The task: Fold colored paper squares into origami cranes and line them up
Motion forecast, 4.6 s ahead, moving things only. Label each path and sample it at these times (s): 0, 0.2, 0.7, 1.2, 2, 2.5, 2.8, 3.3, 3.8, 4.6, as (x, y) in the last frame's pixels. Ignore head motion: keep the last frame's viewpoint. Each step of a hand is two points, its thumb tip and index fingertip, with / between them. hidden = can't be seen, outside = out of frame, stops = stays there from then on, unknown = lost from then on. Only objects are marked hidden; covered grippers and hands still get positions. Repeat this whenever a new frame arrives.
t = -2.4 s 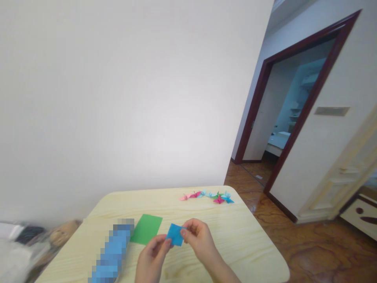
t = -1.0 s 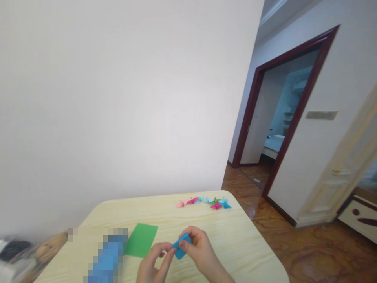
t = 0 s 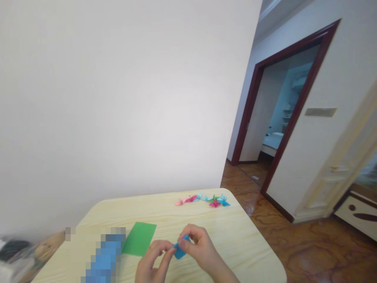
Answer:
blue origami paper: (181, 248) (182, 251) (180, 246) (177, 232) (184, 252) stops
left hand: (175, 247)/(173, 253) (177, 248)/(175, 250) (174, 239)/(173, 247) (170, 232)/(169, 239) (181, 271)/(184, 256) (183, 276)/(185, 256) (183, 276)/(185, 256) (180, 278)/(186, 254) (177, 268)/(184, 245) (175, 270)/(186, 250)
right hand: (179, 241)/(178, 244) (177, 241)/(178, 242) (184, 225)/(181, 240) (166, 245)/(174, 233) (190, 248)/(184, 241) (191, 249)/(188, 240) (188, 249)/(185, 250) (188, 251)/(183, 255) (190, 252)/(183, 256) (193, 258)/(185, 252)

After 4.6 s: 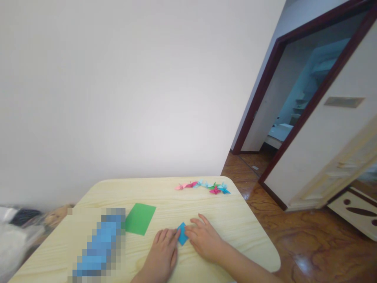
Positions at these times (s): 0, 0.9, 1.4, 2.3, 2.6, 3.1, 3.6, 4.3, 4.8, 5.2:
left hand: (172, 248)/(184, 232) (178, 237)/(184, 235) (178, 237)/(184, 235) (180, 242)/(186, 236) (180, 242)/(185, 235) (180, 252)/(187, 239) (178, 263)/(187, 241) (179, 240)/(186, 238) (173, 227)/(177, 222) (178, 250)/(182, 238)
right hand: (191, 240)/(182, 234) (185, 243)/(183, 239) (185, 239)/(183, 240) (188, 230)/(187, 231) (189, 230)/(187, 230) (188, 229)/(188, 227) (184, 227)/(188, 222) (190, 243)/(184, 233) (185, 230)/(182, 228) (186, 230)/(184, 225)

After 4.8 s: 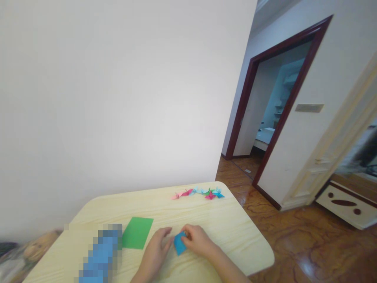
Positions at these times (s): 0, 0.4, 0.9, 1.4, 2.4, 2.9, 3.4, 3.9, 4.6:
left hand: (172, 237)/(175, 232) (179, 261)/(182, 248) (178, 259)/(181, 244) (178, 259)/(182, 243) (178, 259)/(183, 238) (175, 257)/(181, 238) (171, 243)/(177, 244) (175, 245)/(181, 238) (176, 248)/(182, 237)
right hand: (184, 238)/(181, 237) (185, 239)/(183, 234) (187, 235)/(186, 230) (186, 239)/(183, 239) (186, 243)/(181, 244) (194, 248)/(188, 238) (184, 241)/(180, 245) (184, 237)/(183, 237) (183, 237)/(184, 237)

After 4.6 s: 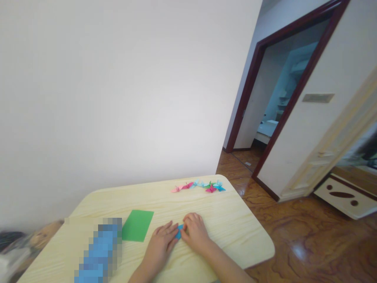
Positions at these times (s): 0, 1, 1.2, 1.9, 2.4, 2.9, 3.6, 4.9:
blue origami paper: (180, 231) (180, 232) (179, 232) (178, 230) (179, 226) (174, 231) (177, 236) (171, 225)
left hand: (177, 240)/(183, 230) (175, 261)/(182, 240) (174, 263)/(181, 244) (116, 258)/(112, 241) (154, 260)/(154, 239) (174, 233)/(175, 232) (175, 234)/(173, 239) (167, 230)/(162, 239)
right hand: (184, 230)/(184, 230) (182, 228)/(182, 224) (182, 227)/(182, 225) (183, 234)/(180, 222) (184, 227)/(181, 230) (180, 230)/(178, 228) (182, 226)/(185, 228) (186, 233)/(184, 208)

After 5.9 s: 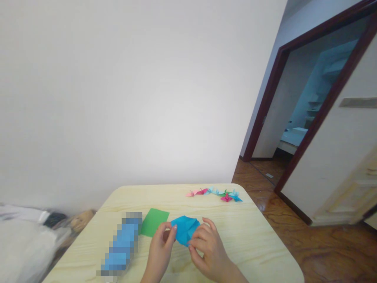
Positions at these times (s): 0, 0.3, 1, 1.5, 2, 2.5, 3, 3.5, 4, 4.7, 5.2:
blue origami paper: (186, 230) (183, 223) (184, 224) (187, 222) (186, 221) (190, 225) (190, 249) (191, 257) (190, 261) (189, 256) (202, 263)
left hand: (178, 226)/(174, 232) (174, 232)/(175, 232) (174, 243)/(180, 244) (181, 230)/(184, 221) (183, 228)/(184, 221) (188, 229)/(189, 225) (189, 232)/(190, 238) (190, 237)/(190, 243) (192, 240)/(193, 244) (187, 240)/(191, 239) (191, 260)/(196, 251)
right hand: (192, 247)/(187, 251) (190, 231)/(191, 240) (180, 226)/(182, 226) (185, 226)/(186, 219) (187, 226)/(188, 216) (192, 229)/(192, 214) (199, 229)/(195, 230) (195, 234)/(196, 234) (193, 236)/(192, 237) (193, 227)/(192, 232) (190, 230)/(188, 233)

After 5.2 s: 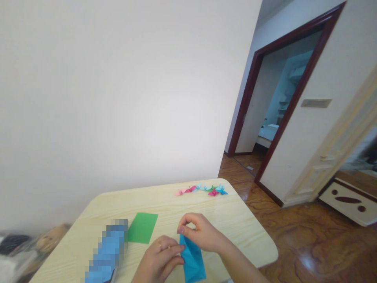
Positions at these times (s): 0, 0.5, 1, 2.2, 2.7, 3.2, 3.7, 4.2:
blue origami paper: (192, 259) (181, 235) (180, 237) (175, 235) (176, 237) (177, 238) (176, 247) (179, 248)
left hand: (181, 259)/(186, 249) (174, 244)/(175, 234) (178, 247)/(175, 241) (176, 244)/(178, 244) (175, 244)/(175, 244) (175, 245)/(176, 245) (172, 247)/(173, 247) (174, 243)/(174, 244)
right hand: (180, 229)/(177, 233) (181, 245)/(181, 240) (182, 245)/(181, 240) (179, 246)/(184, 245) (180, 245)/(183, 243) (181, 243)/(181, 245) (195, 221)/(191, 226) (182, 240)/(181, 237)

